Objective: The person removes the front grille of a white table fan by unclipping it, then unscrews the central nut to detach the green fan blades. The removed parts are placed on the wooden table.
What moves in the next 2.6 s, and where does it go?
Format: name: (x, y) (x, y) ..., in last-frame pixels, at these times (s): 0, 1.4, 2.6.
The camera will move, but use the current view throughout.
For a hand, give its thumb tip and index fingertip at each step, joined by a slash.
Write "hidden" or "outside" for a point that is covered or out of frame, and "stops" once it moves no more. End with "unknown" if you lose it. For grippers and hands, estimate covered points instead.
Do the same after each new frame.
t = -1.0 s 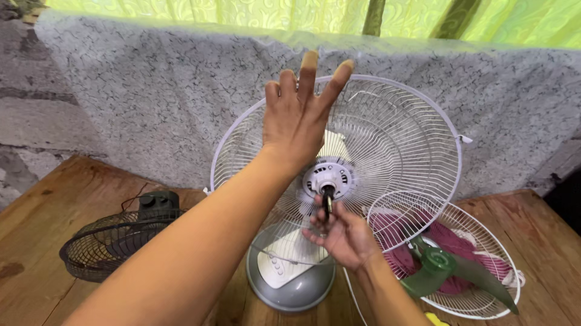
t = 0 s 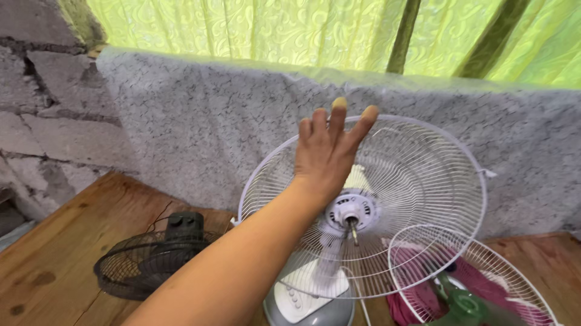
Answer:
left hand: (337, 140)/(374, 108) (344, 134)/(376, 108) (350, 128)/(378, 110)
right hand: (350, 290)/(345, 304) (350, 204)/(346, 221) (337, 214)/(363, 215)

